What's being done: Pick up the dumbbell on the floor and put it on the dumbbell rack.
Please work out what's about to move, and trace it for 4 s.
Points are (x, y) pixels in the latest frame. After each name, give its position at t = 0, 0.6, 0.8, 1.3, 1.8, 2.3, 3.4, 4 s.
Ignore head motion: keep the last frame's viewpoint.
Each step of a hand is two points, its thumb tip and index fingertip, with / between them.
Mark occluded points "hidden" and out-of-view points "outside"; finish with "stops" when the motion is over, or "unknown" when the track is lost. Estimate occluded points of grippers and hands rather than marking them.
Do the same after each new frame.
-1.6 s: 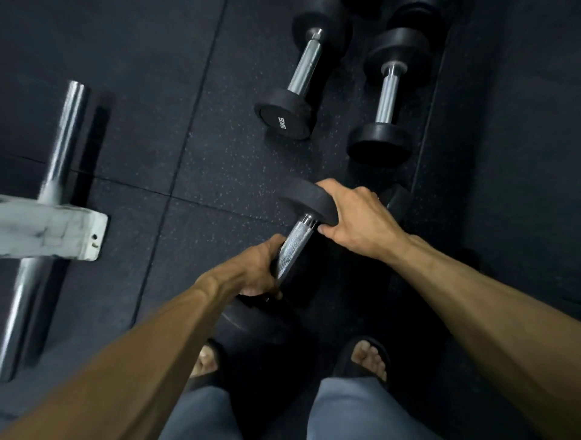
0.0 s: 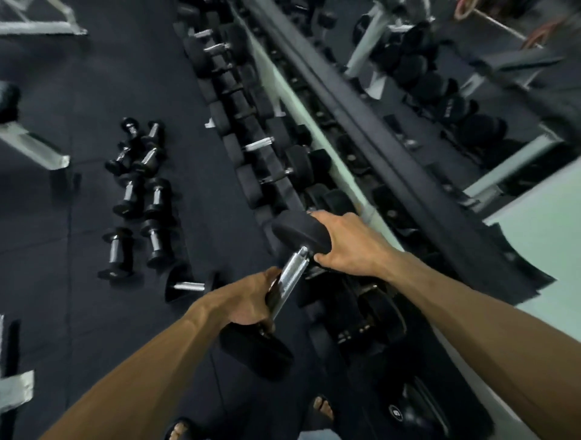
large black dumbbell with chrome handle: (287, 283) (501, 262) (520, 261) (512, 257) (518, 255) (522, 255) hidden hidden
left hand: (267, 317)/(289, 283) (475, 297)/(480, 257) (491, 296)/(495, 257) (481, 285)/(487, 252) (489, 281)/(501, 251) (494, 280)/(500, 248) (213, 273)/(202, 259) (175, 274)/(166, 268)
right hand: (313, 254)/(304, 216) (533, 241)/(530, 217) (550, 244)/(543, 219) (538, 243)/(539, 220) (551, 243)/(552, 218) (549, 245)/(554, 218) (226, 220)/(220, 190) (184, 242)/(180, 227)

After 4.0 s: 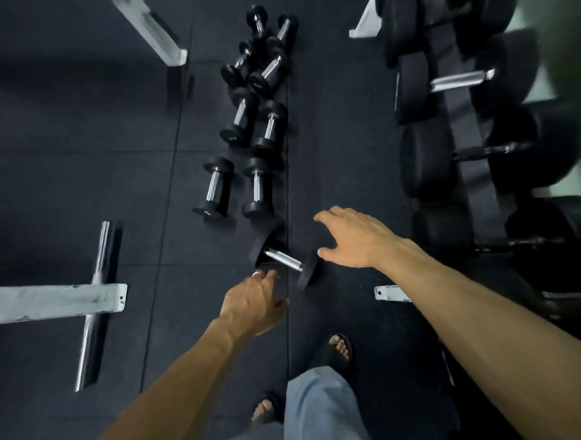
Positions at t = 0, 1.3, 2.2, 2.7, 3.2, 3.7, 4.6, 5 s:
large black dumbbell with chrome handle: (283, 259) (289, 261) (295, 254) outside hidden hidden hidden hidden
left hand: (289, 295)/(276, 273) (283, 264)/(291, 253) (298, 272)/(296, 255) (516, 285)/(506, 231) outside unknown
right hand: (318, 249)/(314, 214) (300, 269)/(316, 257) (326, 244)/(329, 223) outside unknown

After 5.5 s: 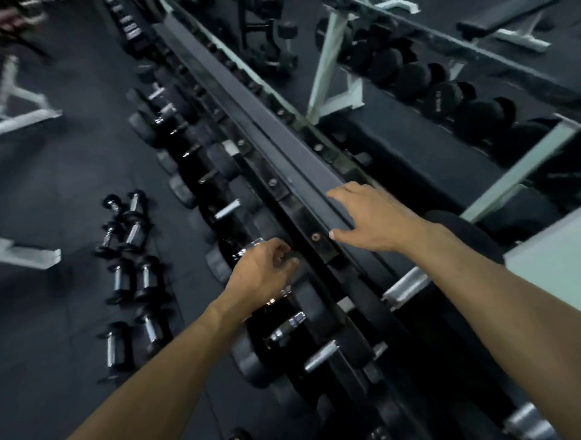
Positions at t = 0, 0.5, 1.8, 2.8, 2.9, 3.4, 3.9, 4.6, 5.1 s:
small black dumbbell with chrome handle: (152, 329) (152, 329) (152, 329) (152, 329) (149, 329) (96, 327) (33, 296) (217, 204) (329, 198)
left hand: (296, 259)/(290, 251) (116, 340)/(113, 318) (126, 345)/(124, 346) (163, 338)/(159, 338) (159, 340)/(156, 340) (106, 344)/(98, 341) (49, 322)/(49, 308) (214, 239)/(216, 219) (318, 229)/(319, 213)
right hand: (328, 234)/(327, 189) (129, 284)/(128, 248) (120, 320)/(121, 312) (145, 317)/(140, 309) (144, 317)/(139, 309) (98, 308)/(95, 293) (36, 270)/(38, 246) (229, 175)/(237, 143) (345, 169)/(355, 146)

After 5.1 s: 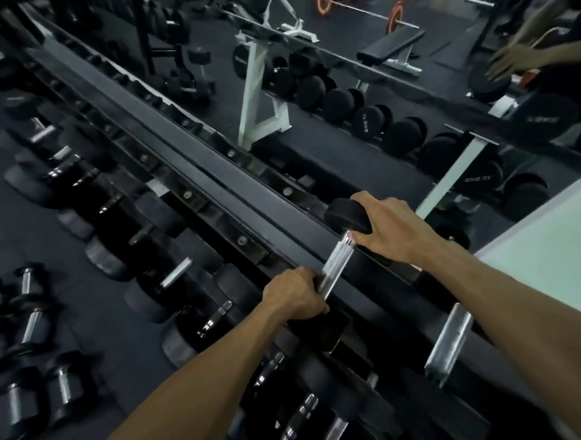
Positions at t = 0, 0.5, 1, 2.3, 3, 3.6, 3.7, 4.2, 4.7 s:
left hand: (327, 306)/(318, 282) (335, 295)/(325, 280) (335, 281)/(322, 279) outside outside outside outside outside outside
right hand: (346, 230)/(350, 200) (353, 231)/(356, 208) (347, 231)/(348, 199) outside outside outside outside outside outside

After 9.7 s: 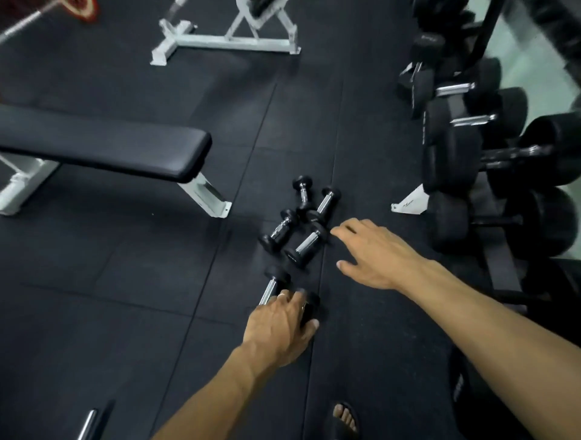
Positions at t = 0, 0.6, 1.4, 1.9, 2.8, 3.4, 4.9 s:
small black dumbbell with chrome handle: (304, 310) (304, 310) (298, 318) (297, 314) (435, 244) outside outside
left hand: (317, 313)/(304, 296) (297, 329)/(288, 322) (296, 337)/(292, 325) (288, 335)/(288, 322) (382, 274)/(395, 244) outside outside
right hand: (335, 259)/(330, 227) (303, 298)/(303, 278) (300, 304)/(299, 288) (305, 298)/(306, 278) (494, 209)/(535, 146) unknown

